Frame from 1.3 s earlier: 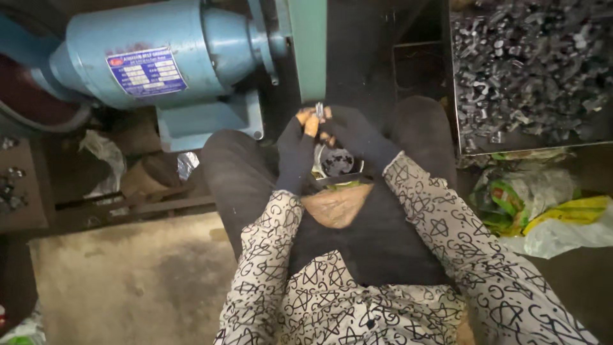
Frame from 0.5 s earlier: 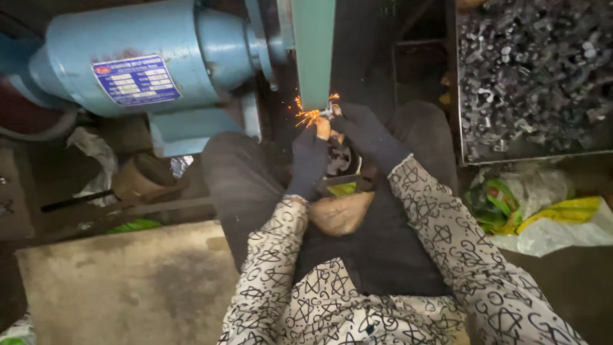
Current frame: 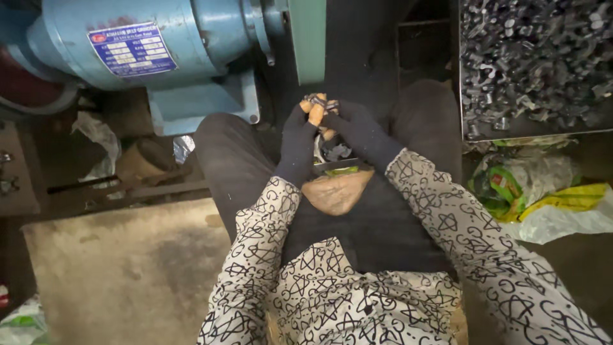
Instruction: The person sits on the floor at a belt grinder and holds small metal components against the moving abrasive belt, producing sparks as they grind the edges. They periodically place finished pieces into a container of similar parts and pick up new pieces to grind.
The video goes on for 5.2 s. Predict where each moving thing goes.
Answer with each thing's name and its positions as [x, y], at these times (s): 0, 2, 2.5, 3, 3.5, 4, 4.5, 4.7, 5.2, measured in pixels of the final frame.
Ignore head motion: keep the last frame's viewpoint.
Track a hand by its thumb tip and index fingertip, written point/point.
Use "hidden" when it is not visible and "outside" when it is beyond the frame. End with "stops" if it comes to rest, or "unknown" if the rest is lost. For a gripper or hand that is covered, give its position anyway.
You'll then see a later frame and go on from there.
small metal component: hidden hidden hidden hidden hidden [317, 118] [315, 92] [316, 93] [323, 88]
left hand: [317, 109]/[323, 102] [339, 137]/[330, 127] [344, 142]/[335, 133] [347, 140]/[338, 133] [351, 132]/[347, 122] [307, 114]/[309, 104] [309, 104]/[312, 96] [310, 99]/[310, 95] [322, 101]/[326, 105]
right hand: [326, 118]/[321, 118] [421, 1]/outside unknown

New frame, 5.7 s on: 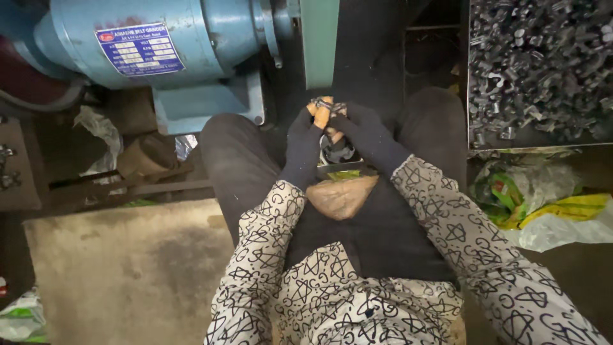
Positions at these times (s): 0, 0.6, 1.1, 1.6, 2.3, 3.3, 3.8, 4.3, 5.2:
small metal component: [326, 105] [334, 94] [329, 109] [334, 91] hidden hidden hidden hidden hidden
small metal component: hidden hidden hidden hidden [447, 71] [325, 99] [335, 94] [327, 99] [327, 107]
left hand: [322, 109]/[327, 102] [324, 105]/[325, 99] [319, 116]/[314, 102] [324, 103]/[326, 101] [350, 132]/[351, 121] [318, 106]/[321, 101] [329, 107]/[330, 108] [318, 106]/[323, 101] [318, 112]/[315, 103]
right hand: [333, 116]/[329, 112] [343, 102]/[341, 96] [336, 118]/[330, 114] [339, 102]/[334, 102] [446, 82]/[444, 74] [325, 112]/[325, 113] [339, 104]/[331, 98] [334, 106]/[332, 103] [334, 115]/[329, 114]

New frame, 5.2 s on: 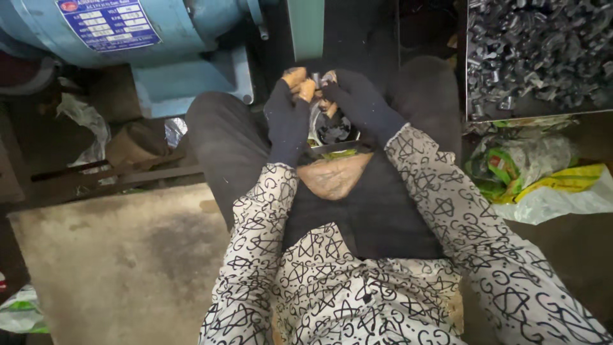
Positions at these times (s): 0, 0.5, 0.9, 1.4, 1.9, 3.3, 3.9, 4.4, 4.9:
small metal component: [317, 80] [329, 65] hidden hidden hidden hidden hidden hidden hidden
small metal component: hidden hidden hidden [322, 97] [313, 70] [322, 70] [317, 79] [327, 67] hidden
left hand: [308, 85]/[304, 76] [313, 76]/[317, 77] [344, 131]/[336, 117] [313, 88]/[312, 74] [308, 77]/[309, 69] [310, 78]/[314, 76] [308, 83]/[302, 73] [314, 79]/[314, 72] [346, 116]/[341, 108]
right hand: [325, 89]/[320, 88] [335, 74]/[330, 65] [494, 7]/outside [325, 104]/[320, 107] [322, 84]/[320, 80] [329, 74]/[331, 77] [324, 83]/[324, 87] [331, 69]/[329, 70] outside

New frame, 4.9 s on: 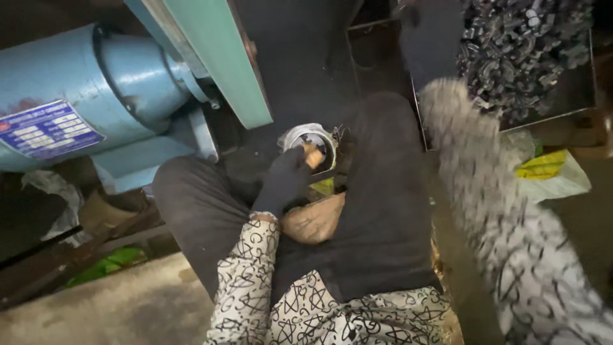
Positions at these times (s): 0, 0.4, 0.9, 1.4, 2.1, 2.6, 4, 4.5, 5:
small metal component: hidden [279, 150] [271, 126] [278, 118] [272, 126] [287, 124] [281, 123] hidden hidden
left hand: [310, 160]/[305, 150] [266, 146]/[269, 136] [266, 134]/[263, 126] [278, 134]/[281, 133] [262, 133]/[272, 133] [276, 133]/[280, 130] [276, 136]/[279, 136] [326, 158]/[329, 153] [268, 147]/[264, 133]
right hand: [395, 6]/outside [286, 160]/[286, 162] [275, 137]/[275, 140] [285, 132]/[279, 129] [280, 133]/[275, 129] [293, 131]/[289, 125] [290, 132]/[284, 128] [412, 43]/[422, 27] [285, 162]/[291, 162]

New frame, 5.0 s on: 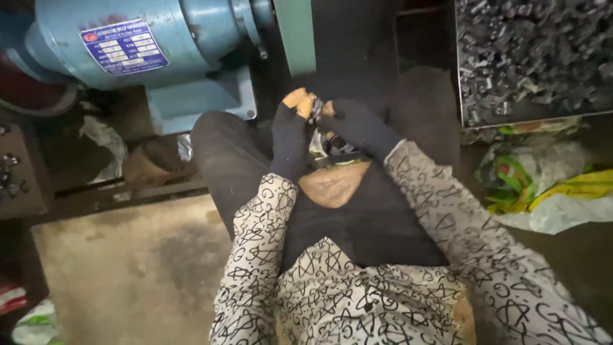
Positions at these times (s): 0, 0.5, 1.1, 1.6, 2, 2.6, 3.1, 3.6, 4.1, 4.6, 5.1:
small metal component: [316, 105] [310, 90] [310, 86] [319, 85] [311, 84] [320, 88] [319, 97] [315, 103] [319, 83] hidden hidden
left hand: [305, 105]/[303, 93] [303, 98]/[303, 88] [303, 95]/[305, 85] [313, 93]/[314, 81] [303, 89]/[311, 84] [314, 96]/[317, 93] [294, 98]/[303, 94] [308, 102]/[297, 90] [311, 91]/[317, 92] [344, 140]/[338, 129] [331, 105]/[338, 96]
right hand: [320, 119]/[325, 121] [312, 103]/[303, 102] [317, 101]/[309, 95] [325, 99]/[320, 92] [320, 91]/[317, 89] [331, 95]/[326, 82] [322, 110]/[321, 95] [320, 103]/[316, 106] [328, 88]/[324, 85] [427, 49]/[430, 34] [346, 111]/[344, 102]

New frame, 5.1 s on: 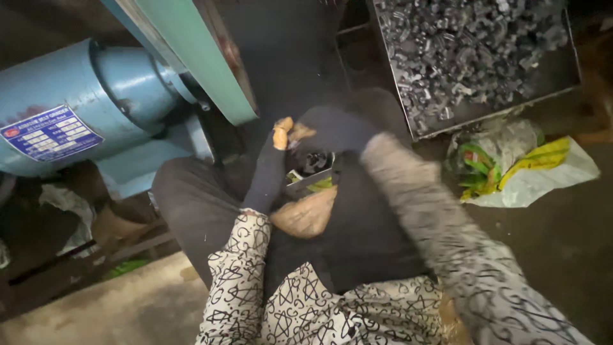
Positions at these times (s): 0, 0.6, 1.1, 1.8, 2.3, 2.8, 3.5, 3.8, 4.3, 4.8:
small metal component: hidden [262, 128] [260, 125] [263, 132] [258, 121] [267, 137] [269, 121] [275, 125] hidden hidden
left hand: [283, 139]/[289, 129] [257, 138]/[263, 128] [252, 133]/[253, 129] [261, 137]/[260, 126] [252, 131]/[258, 126] [256, 136]/[264, 131] [258, 133]/[260, 138] [269, 136]/[273, 135] [302, 159]/[296, 150] [262, 142]/[259, 133]
right hand: [297, 146]/[294, 136] [267, 142]/[259, 141] [267, 139]/[268, 136] [273, 139]/[268, 127] [267, 126]/[269, 125] [277, 139]/[269, 127] [273, 126]/[266, 128] [283, 116]/[282, 119] [414, 15]/[420, 0] [270, 154]/[267, 147]

